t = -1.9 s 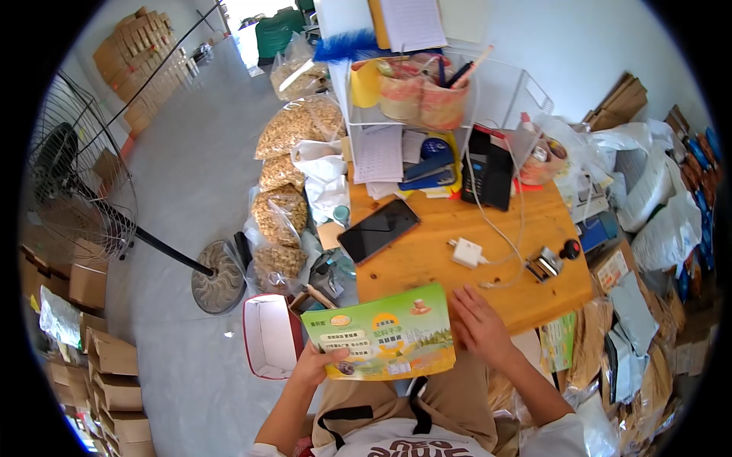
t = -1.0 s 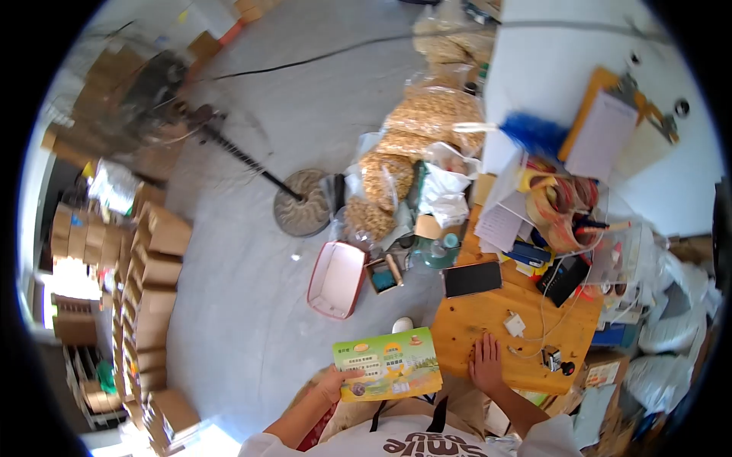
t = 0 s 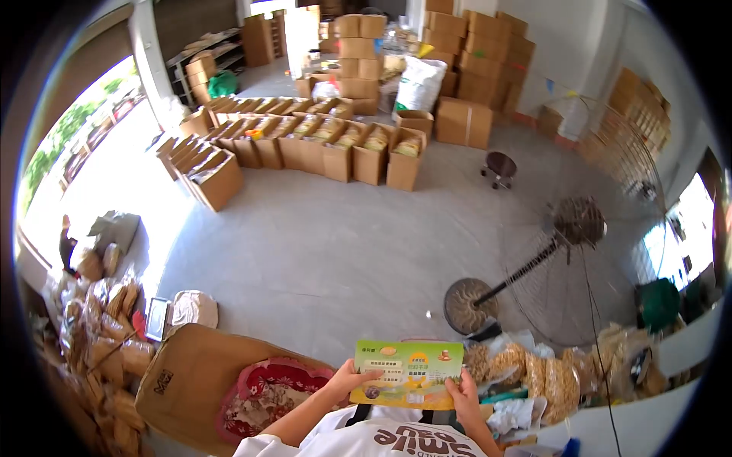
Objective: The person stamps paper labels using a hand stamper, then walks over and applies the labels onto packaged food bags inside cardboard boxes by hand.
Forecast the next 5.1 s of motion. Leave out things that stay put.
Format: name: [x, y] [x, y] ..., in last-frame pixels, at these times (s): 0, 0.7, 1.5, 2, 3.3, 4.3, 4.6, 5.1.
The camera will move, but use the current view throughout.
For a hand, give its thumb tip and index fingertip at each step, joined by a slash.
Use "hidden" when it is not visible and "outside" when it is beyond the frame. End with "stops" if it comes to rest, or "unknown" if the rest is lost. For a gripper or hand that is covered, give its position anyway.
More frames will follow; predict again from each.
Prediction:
stack of green and yellow labels: [407, 374] [354, 323] [286, 203] [283, 167] [343, 235] [341, 277] [342, 275] [326, 295]
red shoebox with white interior: [426, 355] [426, 355] [426, 355] [426, 355] [426, 355] [426, 355] [426, 355] [392, 308]
left hand: [382, 374]/[381, 370] [319, 337]/[325, 333] [262, 209]/[264, 211] [264, 182]/[267, 183] [329, 218]/[334, 224] [332, 266]/[334, 266] [334, 268]/[335, 268] [315, 286]/[316, 287]
right hand: [446, 381]/[448, 369] [388, 309]/[386, 305] [311, 183]/[312, 190] [298, 146]/[301, 153] [361, 253]/[360, 255] [382, 326]/[389, 325] [394, 342]/[401, 340] [375, 310]/[380, 311]

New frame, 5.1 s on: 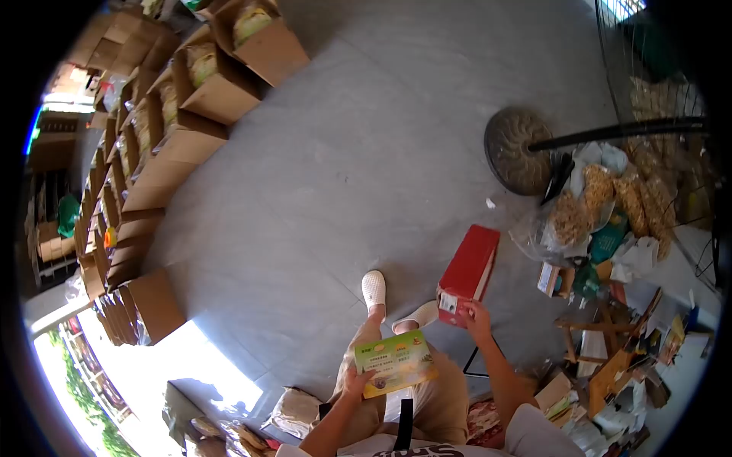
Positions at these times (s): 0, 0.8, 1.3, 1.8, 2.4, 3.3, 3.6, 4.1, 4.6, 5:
stack of green and yellow labels: [395, 362] [217, 399] [179, 397] [135, 355] [104, 299] [111, 211] [123, 192] [135, 176] stops
red shoebox with white interior: [468, 274] [170, 311] [135, 301] [106, 292] [87, 236] [131, 176] stops
green and yellow sticker label: hidden hidden hidden hidden hidden hidden hidden hidden [102, 182] [78, 213]
left hand: [372, 370]/[373, 366] [217, 440]/[218, 433] [176, 426]/[179, 421] [127, 383]/[132, 380] [93, 319]/[96, 317] [96, 225]/[99, 222] [107, 205]/[112, 202] [101, 219]/[107, 217] [90, 206]/[93, 203] [78, 215]/[80, 216]
right hand: [460, 312]/[464, 304] [163, 349]/[151, 327] [122, 309]/[120, 308] [92, 296]/[95, 302] [71, 245]/[72, 248] [104, 176]/[111, 181] [119, 175]/[121, 175] [129, 165]/[132, 163] [101, 178]/[100, 178] [78, 206]/[77, 205]

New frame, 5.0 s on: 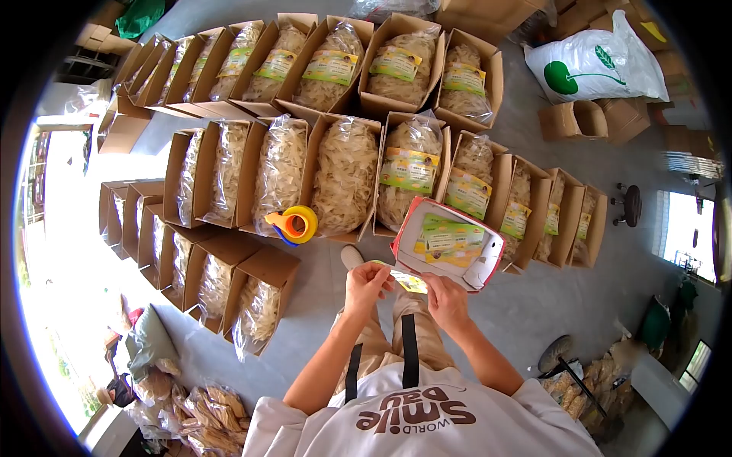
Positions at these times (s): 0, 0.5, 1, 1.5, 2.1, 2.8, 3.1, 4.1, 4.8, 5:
green and yellow sticker label: [406, 280] [351, 267] [347, 275] [341, 278] [347, 299] [274, 273] [346, 202] [356, 172] [345, 175] [345, 175]
white backing paper: hidden hidden hidden hidden [369, 277] [314, 221] [297, 202] [316, 175] [271, 182] [295, 182]
left hand: [387, 267]/[391, 271] [383, 288]/[384, 287] [376, 289]/[380, 289] [380, 288]/[382, 289] [350, 298]/[351, 298] [294, 258]/[310, 246] [265, 202]/[266, 206] [292, 176]/[287, 182] [251, 188]/[247, 194] [283, 194]/[275, 197]
right hand: [430, 286]/[427, 278] [390, 288]/[389, 284] [382, 293]/[383, 290] [384, 292]/[386, 288] [390, 266]/[398, 255] [324, 252]/[322, 244] [358, 208]/[361, 215] [349, 184]/[367, 176] [322, 197]/[319, 182] [330, 223]/[320, 211]

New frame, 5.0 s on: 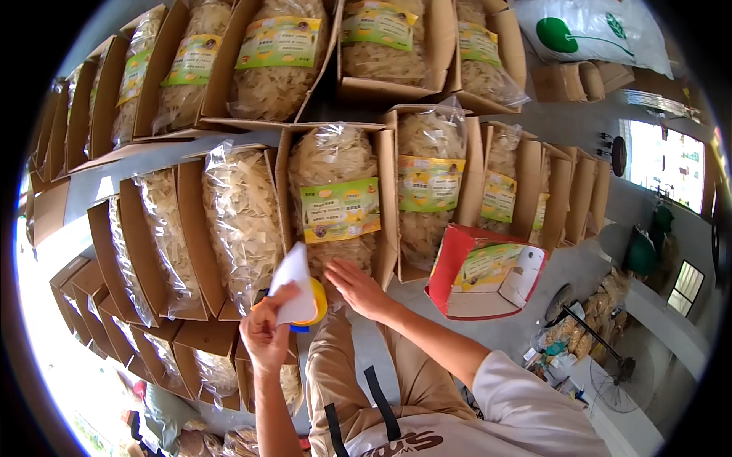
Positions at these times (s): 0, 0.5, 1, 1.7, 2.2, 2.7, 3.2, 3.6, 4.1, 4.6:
green and yellow sticker label: hidden hidden [535, 335] outside outside outside outside hidden [135, 389] [221, 240]
white backing paper: [293, 286] [383, 377] [431, 450] outside outside outside outside outside [241, 431] [190, 250]
left hand: [284, 314]/[274, 327] [377, 354]/[389, 342] [473, 388]/[463, 386] outside outside outside outside outside [172, 374]/[173, 355] [162, 262]/[161, 258]
right hand: [344, 290]/[325, 278] [507, 253]/[520, 249] [515, 347]/[519, 337] outside outside outside outside outside [178, 390]/[182, 385] [265, 241]/[271, 205]

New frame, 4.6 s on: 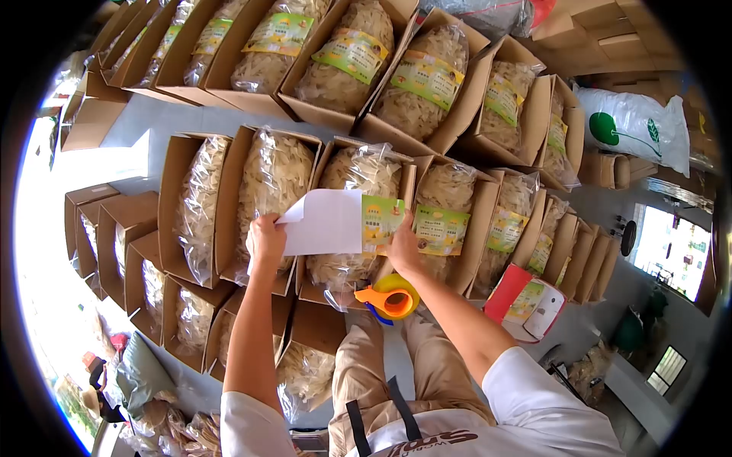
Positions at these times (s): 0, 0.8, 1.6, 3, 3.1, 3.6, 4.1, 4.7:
stack of green and yellow labels: [525, 302] [525, 302] [525, 302] [453, 228] [420, 222] [402, 224] stops
red shoebox with white interior: [524, 304] [524, 304] [524, 304] [451, 245] [421, 239] [404, 242] stops
green and yellow sticker label: [383, 224] [367, 216] [355, 212] [336, 222] [336, 222] [336, 222] [336, 222] hidden
white backing paper: [320, 223] [308, 217] [272, 289] [382, 365] [379, 367] [358, 369] [359, 357] [370, 364]
left hand: [281, 223]/[278, 220] [270, 220]/[266, 222] [285, 319]/[281, 326] [373, 379]/[385, 365] [369, 381]/[382, 370] [350, 372]/[349, 364] [372, 368]/[367, 360] [377, 383]/[390, 372]
right hand: [389, 237]/[407, 210] [363, 239]/[389, 217] [352, 221]/[363, 198] [387, 246]/[390, 240] [350, 248]/[355, 237] [433, 229]/[456, 215] [419, 227]/[444, 221] [403, 229]/[419, 227]

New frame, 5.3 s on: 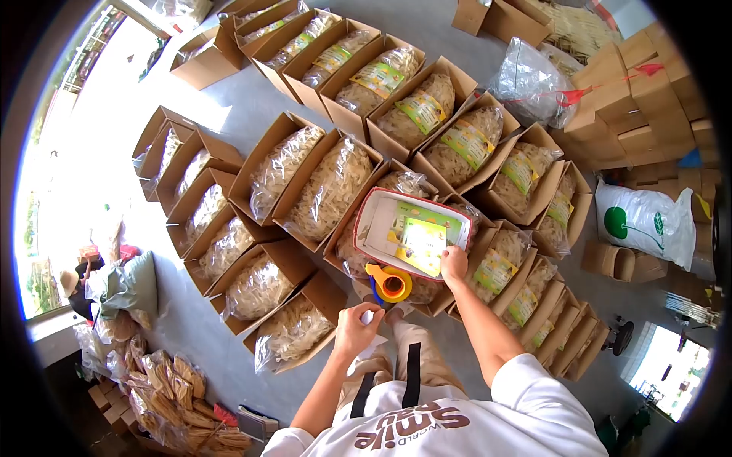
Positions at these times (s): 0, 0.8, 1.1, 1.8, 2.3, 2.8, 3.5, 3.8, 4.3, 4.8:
green and yellow sticker label: [422, 244] [375, 289] [350, 305] [346, 321] [349, 325] [363, 319] [263, 229] [229, 211] [239, 208] [264, 229]
white backing paper: [369, 331] [350, 365] [353, 370] [369, 380] [371, 386] [368, 378] [272, 322] [244, 303] [265, 281] [241, 292]
left hand: [381, 313]/[378, 313] [367, 310]/[368, 310] [370, 324]/[371, 317] [388, 334]/[386, 325] [391, 340]/[389, 336] [388, 334]/[385, 334] [276, 270]/[275, 272] [242, 254]/[251, 244] [243, 243]/[248, 236] [250, 267]/[264, 258]
right hand: [443, 251]/[446, 254] [411, 316]/[402, 294] [385, 333]/[383, 317] [392, 340]/[403, 337] [402, 348]/[408, 345] [396, 344]/[404, 342] [304, 255]/[311, 229] [267, 222]/[258, 210] [263, 218]/[263, 212] [274, 219]/[272, 213]

